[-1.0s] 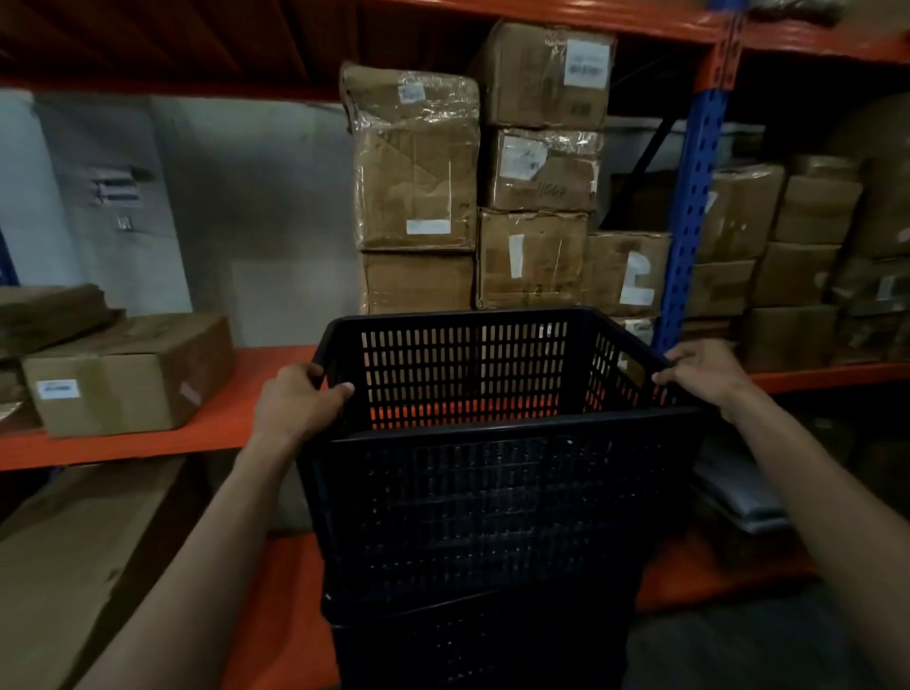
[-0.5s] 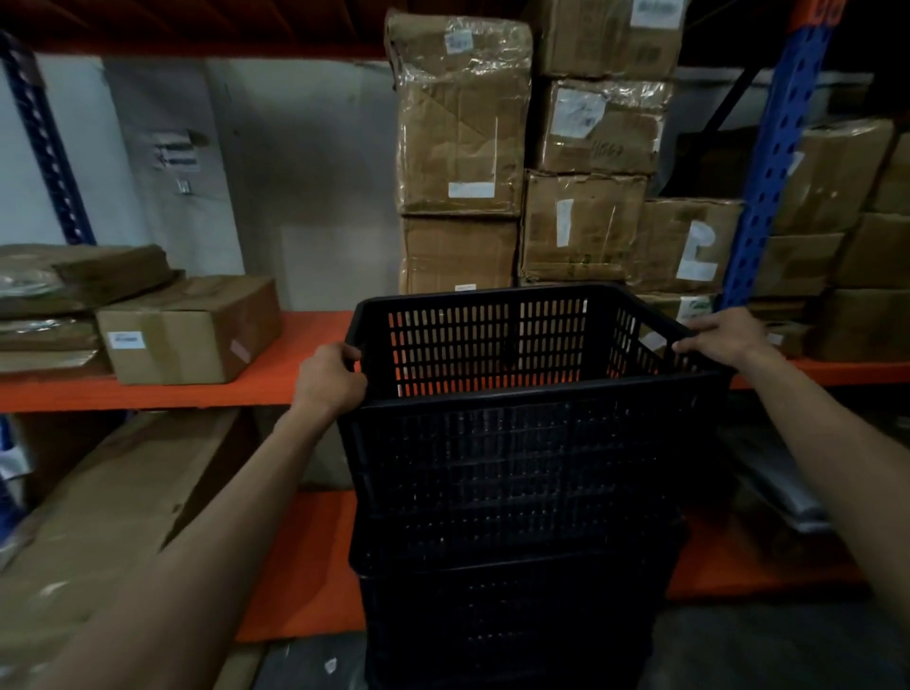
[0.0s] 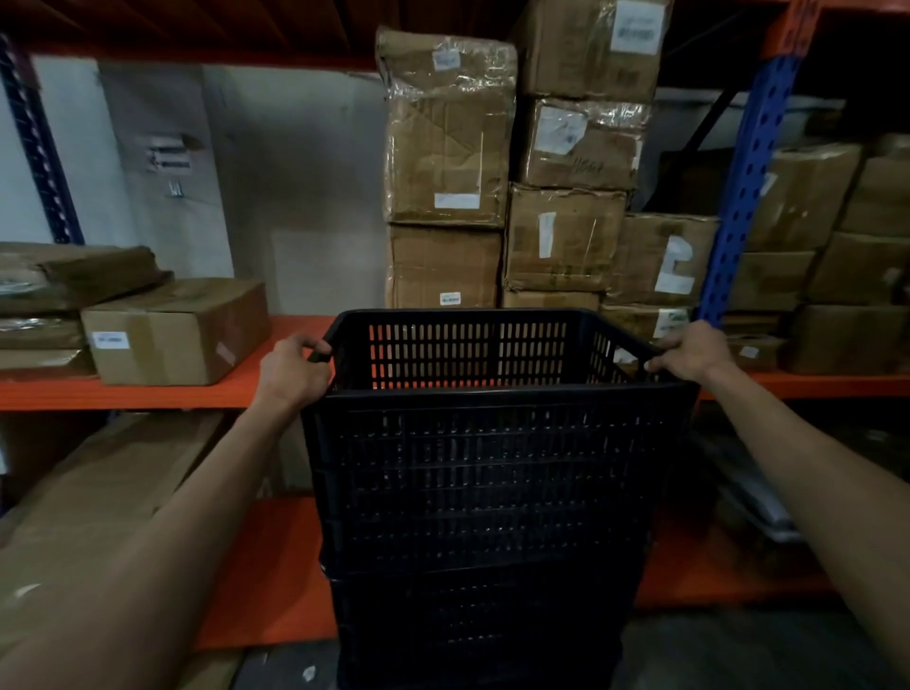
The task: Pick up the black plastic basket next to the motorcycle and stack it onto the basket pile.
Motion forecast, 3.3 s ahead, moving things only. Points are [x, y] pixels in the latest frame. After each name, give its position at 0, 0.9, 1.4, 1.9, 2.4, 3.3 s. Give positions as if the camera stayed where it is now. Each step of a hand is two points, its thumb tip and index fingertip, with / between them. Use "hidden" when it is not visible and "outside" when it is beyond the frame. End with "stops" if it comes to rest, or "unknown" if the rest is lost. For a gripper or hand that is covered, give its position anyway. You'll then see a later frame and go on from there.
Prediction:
left hand: [314, 369]/[327, 355] [330, 356]/[338, 355] [340, 365]/[333, 357] [328, 373]/[330, 354] [333, 365]/[329, 355] [329, 372]/[330, 353]
right hand: [644, 365]/[657, 352] [641, 315]/[634, 330] [583, 398]/[591, 382] [576, 400]/[588, 386] [576, 389]/[597, 403] [605, 347]/[623, 347]

